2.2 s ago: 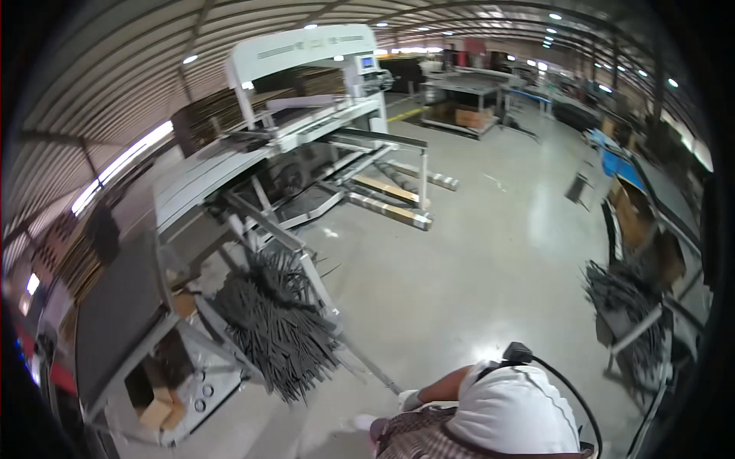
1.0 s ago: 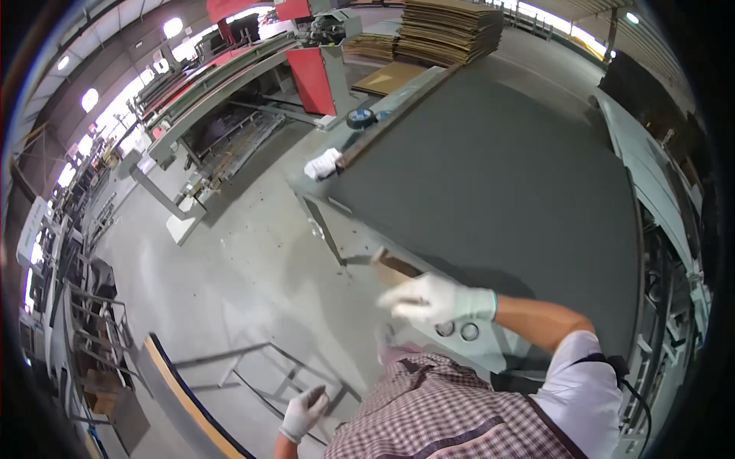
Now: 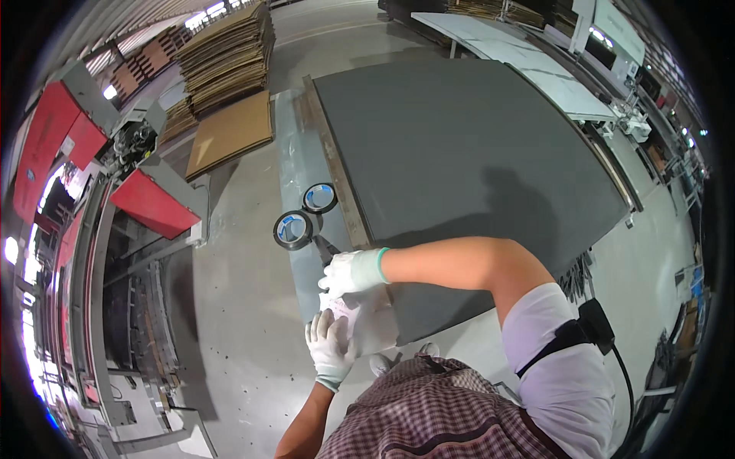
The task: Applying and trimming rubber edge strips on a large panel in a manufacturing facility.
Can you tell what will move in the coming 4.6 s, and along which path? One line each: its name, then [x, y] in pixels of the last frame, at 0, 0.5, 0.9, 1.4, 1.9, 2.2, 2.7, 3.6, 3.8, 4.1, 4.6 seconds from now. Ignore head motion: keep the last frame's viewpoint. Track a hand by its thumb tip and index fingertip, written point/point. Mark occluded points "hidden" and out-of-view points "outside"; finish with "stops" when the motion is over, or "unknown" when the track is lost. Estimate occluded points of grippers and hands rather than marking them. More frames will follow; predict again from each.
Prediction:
long knife with black handle: [327, 250] [469, 269] [502, 265] [485, 284] [437, 316] [427, 312] [424, 309] [512, 328] [527, 331] [583, 297] [625, 207]
long rusty metal bar: [335, 166] [335, 166] [354, 181] [354, 164] [359, 184] [359, 184] [359, 184] [359, 184] [359, 184] [359, 184] hidden
left hand: [351, 339]/[341, 320] [311, 268]/[296, 255] [370, 218]/[348, 198] [370, 184]/[353, 163] [469, 249]/[477, 229] [469, 251]/[474, 230] [469, 254]/[474, 233] [471, 242]/[479, 224] [509, 225]/[519, 206] [559, 209]/[567, 195] [589, 188]/[593, 185]
right hand: [342, 294]/[336, 292] [486, 274]/[483, 265] [528, 293]/[525, 296] [495, 320]/[487, 309] [447, 341]/[451, 320] [437, 335]/[446, 322] [431, 332]/[439, 322] [480, 360]/[477, 338] [514, 353]/[514, 339] [573, 321]/[571, 314] [620, 232]/[619, 224]

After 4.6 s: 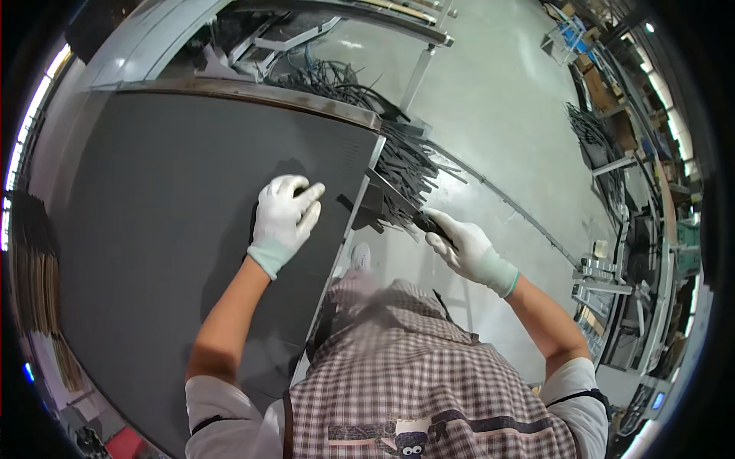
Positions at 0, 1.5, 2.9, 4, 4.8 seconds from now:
long knife with black handle: [413, 212] [448, 263] [439, 243] [400, 166] [340, 146]
left hand: [312, 206]/[318, 188] [302, 217]/[315, 196] [305, 195]/[320, 172] [312, 178]/[327, 157] [317, 170]/[325, 151]
right hand: [431, 239]/[425, 215] [454, 274]/[458, 265] [451, 256]/[449, 244] [420, 187]/[411, 158] [357, 153]/[362, 148]

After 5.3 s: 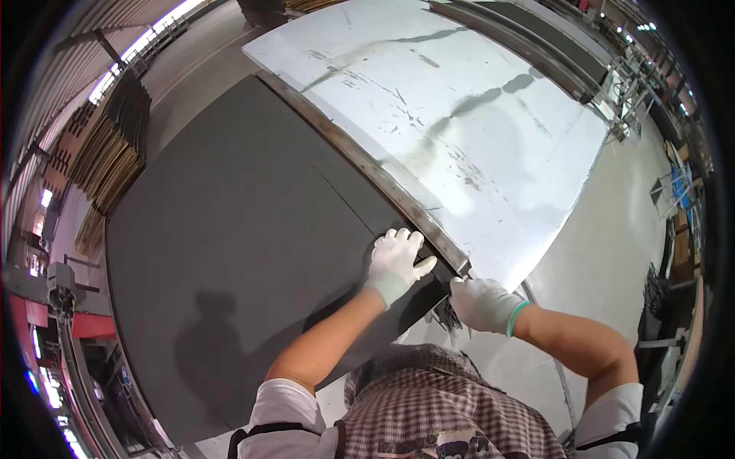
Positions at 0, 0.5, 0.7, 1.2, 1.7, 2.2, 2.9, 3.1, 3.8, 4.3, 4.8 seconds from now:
long knife with black handle: [450, 285] [513, 371] [516, 372] [497, 358] [491, 351] [485, 345] hidden hidden [263, 357] stops
bunch of dark rubber offcut strips: hidden hidden hidden [441, 271] [441, 271] [441, 271] hidden hidden [454, 289] [531, 416] [521, 320]
left hand: [431, 260]/[415, 248] [462, 321]/[456, 308] [460, 327]/[462, 309] [451, 327]/[457, 314] [457, 309]/[449, 300] [453, 305]/[440, 292] [455, 320]/[460, 302] [439, 335]/[442, 317] [450, 323]/[446, 307] [433, 324]/[433, 307] [420, 320]/[427, 310]
right hand: [460, 304]/[464, 298] [518, 385]/[528, 375] [523, 387]/[530, 376] [505, 375]/[512, 364] [484, 343]/[487, 337] [487, 358]/[494, 347] [496, 378]/[510, 334] [482, 312]/[475, 299] [451, 307]/[442, 300] [548, 443]/[546, 445] [515, 282]/[497, 278]

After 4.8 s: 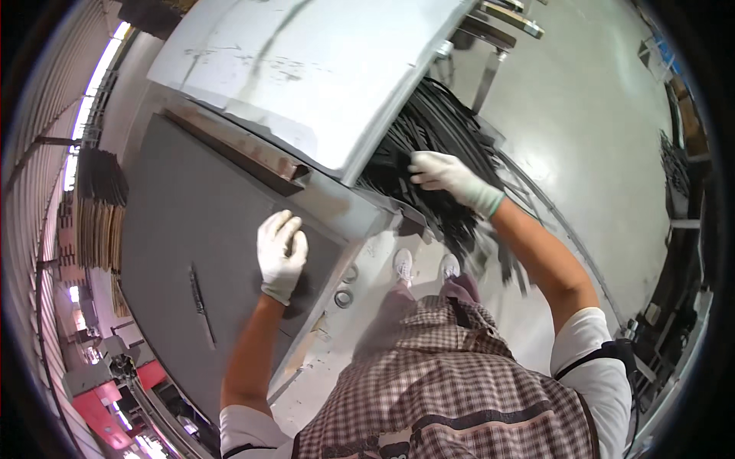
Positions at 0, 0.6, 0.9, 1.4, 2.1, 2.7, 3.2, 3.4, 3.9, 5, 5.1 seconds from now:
long rusty metal bar: [235, 140] [220, 136] [229, 156] [246, 173] [245, 174] [250, 185] [237, 168] [241, 170] [243, 169] [227, 151] [226, 147]
left hand: [298, 234]/[297, 222] [320, 238]/[316, 224] [307, 231]/[302, 218] [297, 294]/[302, 281] [303, 291]/[306, 282] [326, 303]/[333, 295] [308, 278]/[312, 269] [310, 274]/[315, 262] [314, 267]/[320, 258] [329, 267]/[333, 244] [328, 268]/[333, 244]
right hand: [422, 155]/[410, 159] [305, 180]/[298, 143] [291, 197]/[290, 162] [325, 211]/[323, 186] [326, 213]/[326, 188] [350, 234]/[346, 207] [332, 213]/[327, 192] [336, 211]/[327, 192] [341, 222]/[326, 193] [338, 192]/[308, 165] [338, 191]/[308, 164]

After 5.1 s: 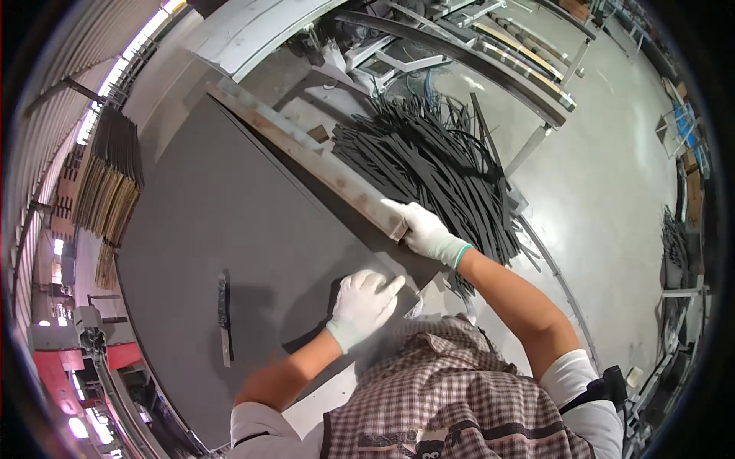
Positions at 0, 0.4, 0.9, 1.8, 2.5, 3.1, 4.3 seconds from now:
left hand: [394, 301]/[405, 281] [490, 314]/[503, 299] [613, 245]/[609, 240] [680, 172]/[676, 171] unknown
right hand: [408, 232]/[388, 200] [497, 292]/[493, 270] [620, 255]/[615, 248] [665, 240]/[662, 244] [685, 224]/[683, 227] unknown

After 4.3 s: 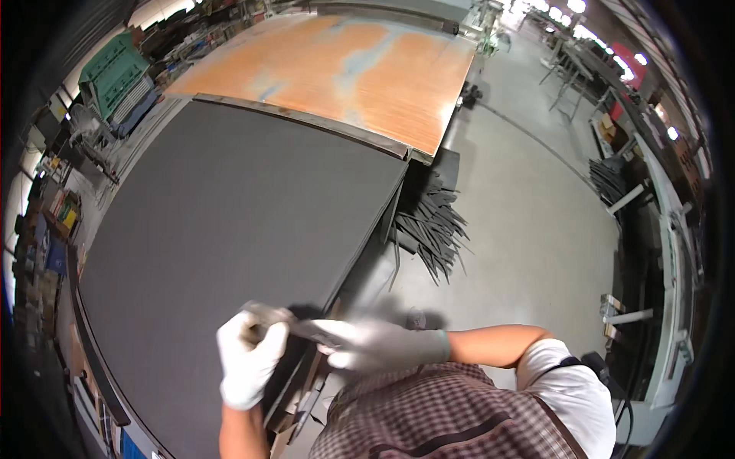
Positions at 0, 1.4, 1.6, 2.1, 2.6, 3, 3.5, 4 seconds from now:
long knife with dark handle: [301, 327] [388, 185] [391, 187] [398, 195] [410, 220] [467, 286] [419, 208] [421, 203]
left hand: [278, 328]/[276, 324] [366, 175]/[365, 171] [368, 176]/[366, 172] [376, 180]/[365, 173] [372, 181]/[362, 173] [365, 181]/[358, 176] [354, 204]/[366, 190] [356, 204]/[368, 190]
right hand: [337, 364]/[315, 326] [413, 196]/[410, 190] [410, 201]/[410, 196] [420, 208]/[419, 204] [417, 230]/[419, 226] [459, 288]/[457, 283] [437, 221]/[435, 215] [439, 213]/[446, 208]

